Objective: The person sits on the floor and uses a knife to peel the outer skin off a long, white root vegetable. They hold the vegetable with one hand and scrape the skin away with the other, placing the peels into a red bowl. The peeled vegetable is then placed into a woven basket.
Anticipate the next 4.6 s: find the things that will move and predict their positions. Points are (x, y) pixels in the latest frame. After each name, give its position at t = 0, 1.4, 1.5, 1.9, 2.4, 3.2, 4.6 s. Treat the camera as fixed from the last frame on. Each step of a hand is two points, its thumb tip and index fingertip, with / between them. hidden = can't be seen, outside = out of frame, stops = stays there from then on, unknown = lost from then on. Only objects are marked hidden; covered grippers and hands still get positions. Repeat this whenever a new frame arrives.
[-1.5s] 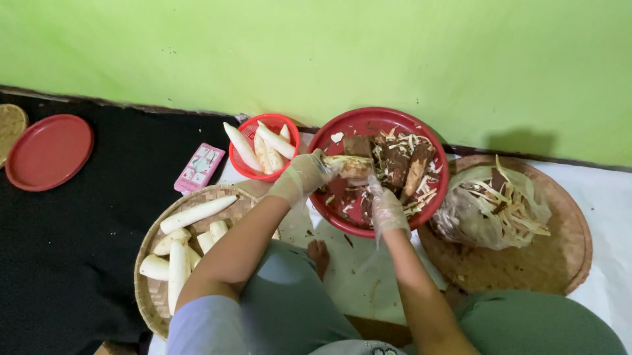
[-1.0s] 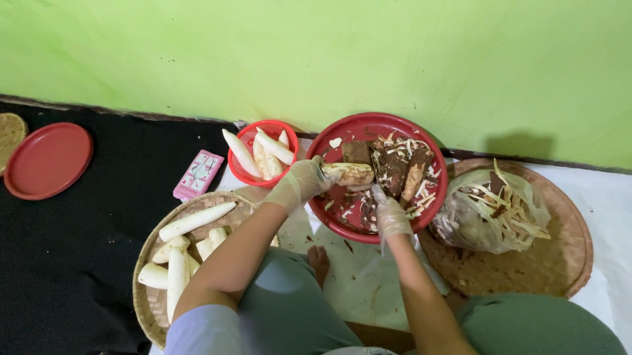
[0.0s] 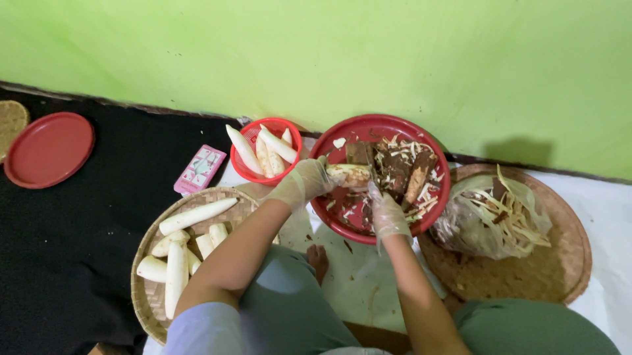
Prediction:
kitchen knife: (374, 176) (363, 173) (363, 172) (379, 177) (356, 173) (356, 174) (362, 179)
left hand: (335, 182)/(324, 175) (330, 180)/(330, 173) (322, 185)/(333, 177) (332, 182)/(328, 175) (326, 185)/(333, 173) (326, 178)/(336, 172) (317, 195)/(332, 180)
right hand: (371, 181)/(372, 200) (361, 185)/(364, 195) (362, 187)/(366, 195) (374, 180)/(378, 197) (351, 185)/(354, 202) (353, 190)/(361, 199) (358, 194)/(363, 213)

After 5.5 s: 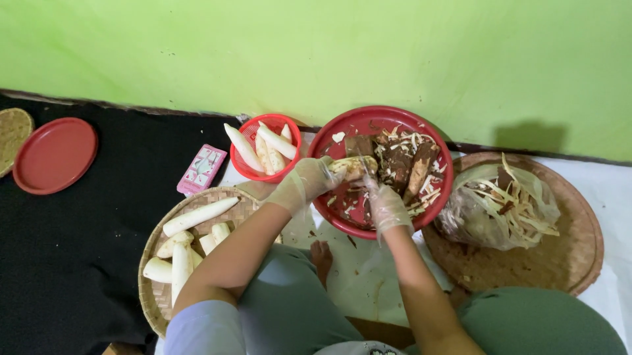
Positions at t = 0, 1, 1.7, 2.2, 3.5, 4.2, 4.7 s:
kitchen knife: (366, 170) (365, 162) (374, 165) (378, 170) (360, 168) (360, 164) (390, 162)
left hand: (327, 188)/(342, 181) (331, 183)/(346, 177) (328, 181)/(342, 180) (339, 184)/(341, 174) (321, 182)/(327, 182) (341, 183)/(332, 175) (339, 155)/(360, 157)
right hand: (367, 185)/(369, 198) (365, 176)/(371, 197) (375, 193)/(380, 193) (375, 177)/(377, 192) (360, 188)/(366, 202) (360, 184)/(367, 201) (386, 169)/(386, 192)

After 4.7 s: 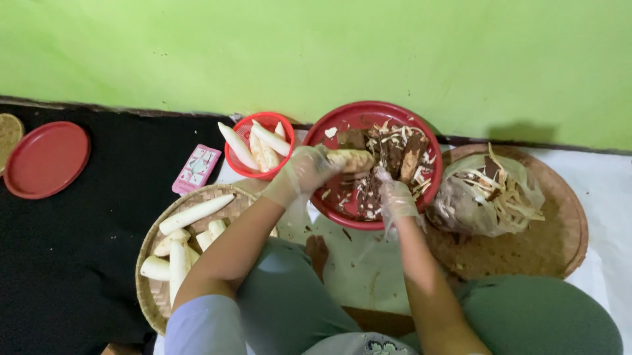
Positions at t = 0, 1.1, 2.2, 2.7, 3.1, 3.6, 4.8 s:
partly peeled cassava root: (349, 161) (367, 189) (386, 185) (386, 185) (384, 181) (392, 166) (354, 164)
kitchen knife: (381, 164) (421, 144) (323, 178) (332, 174) (453, 120) (472, 112) (398, 155)
left hand: (331, 157)/(352, 159) (296, 114)/(325, 96) (330, 113)/(344, 95) (380, 142)/(386, 139) (376, 206)/(362, 194) (398, 185)/(387, 177) (360, 184)/(336, 150)
right hand: (377, 170)/(378, 193) (383, 177)/(395, 156) (338, 191)/(344, 188) (335, 197)/(338, 198) (415, 160)/(426, 159) (457, 154)/(439, 154) (385, 201)/(403, 158)

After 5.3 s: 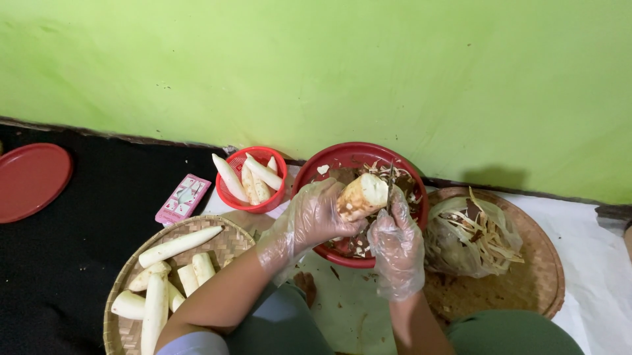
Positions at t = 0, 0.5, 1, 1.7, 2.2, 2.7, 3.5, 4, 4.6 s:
kitchen knife: (390, 188) (406, 184) (381, 193) (396, 177) (387, 185) (396, 188) (399, 184) (394, 182) (383, 182)
left hand: (363, 224)/(341, 201) (370, 233)/(355, 219) (374, 220)/(349, 206) (372, 231)/(351, 210) (377, 224)/(354, 211) (372, 215)/(342, 200) (366, 214)/(341, 193) (367, 214)/(340, 196) (369, 221)/(346, 206)
right hand: (381, 220)/(393, 192) (410, 198)/(389, 174) (378, 223)/(397, 187) (394, 209)/(395, 177) (388, 217)/(396, 187) (398, 210)/(376, 210) (399, 210)/(374, 244) (387, 207)/(375, 222) (378, 215)/(395, 189)

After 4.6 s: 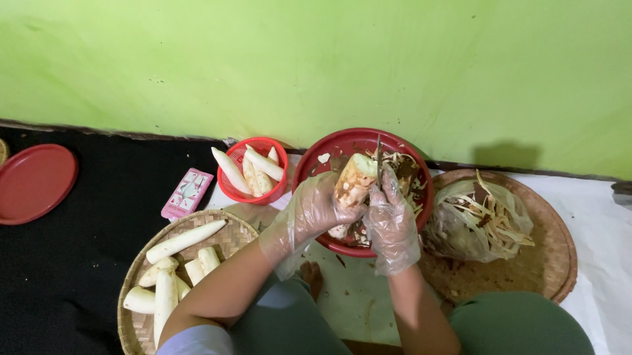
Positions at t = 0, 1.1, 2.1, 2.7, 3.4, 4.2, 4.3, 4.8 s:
partly peeled cassava root: (351, 192) (353, 199) (348, 191) (342, 208) (350, 191) (336, 215) (336, 212) (334, 224)
kitchen knife: (379, 168) (388, 169) (379, 171) (389, 168) (375, 172) (390, 175) (390, 175) (387, 201)
left hand: (365, 209)/(341, 195) (365, 223)/(348, 209) (351, 214)/(334, 186) (350, 213)/(353, 221) (367, 209)/(348, 195) (341, 222)/(342, 233) (349, 226)/(336, 231) (339, 234)/(326, 234)
right hand: (375, 203)/(392, 174) (390, 193)/(385, 171) (379, 192)/(369, 197) (396, 182)/(369, 178) (376, 194)/(368, 176) (391, 204)/(395, 190) (388, 206)/(399, 191) (413, 216)/(410, 201)

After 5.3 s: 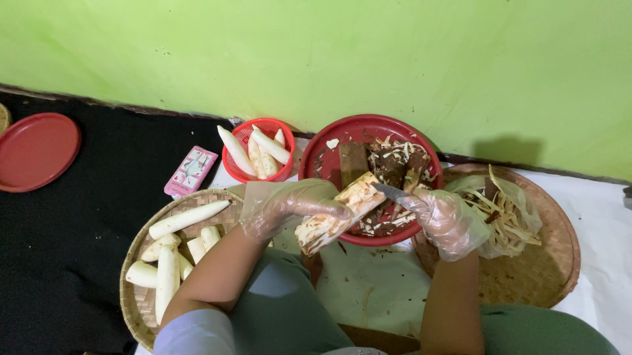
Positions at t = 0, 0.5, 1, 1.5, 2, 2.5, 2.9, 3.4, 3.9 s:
partly peeled cassava root: (342, 212) (340, 217) (347, 170) (344, 161) (342, 150) (351, 163) (347, 179) (357, 180) (360, 178)
kitchen knife: (392, 193) (393, 202) (383, 158) (370, 165) (365, 162) (367, 166) (371, 164) (377, 162) (388, 158)
left hand: (350, 223)/(329, 226) (349, 223)/(331, 230) (364, 183)/(351, 179) (357, 171)/(339, 165) (362, 162)/(330, 160) (368, 171)/(351, 169) (370, 186)/(354, 185) (370, 192)/(356, 186) (375, 193)/(349, 187)
right hand: (409, 203)/(416, 201) (397, 205)/(415, 212) (382, 191)/(386, 163) (375, 208)/(380, 180) (390, 213)/(372, 192) (363, 192)/(375, 172) (370, 188)/(377, 168) (368, 185)/(382, 170) (378, 183)/(378, 174)

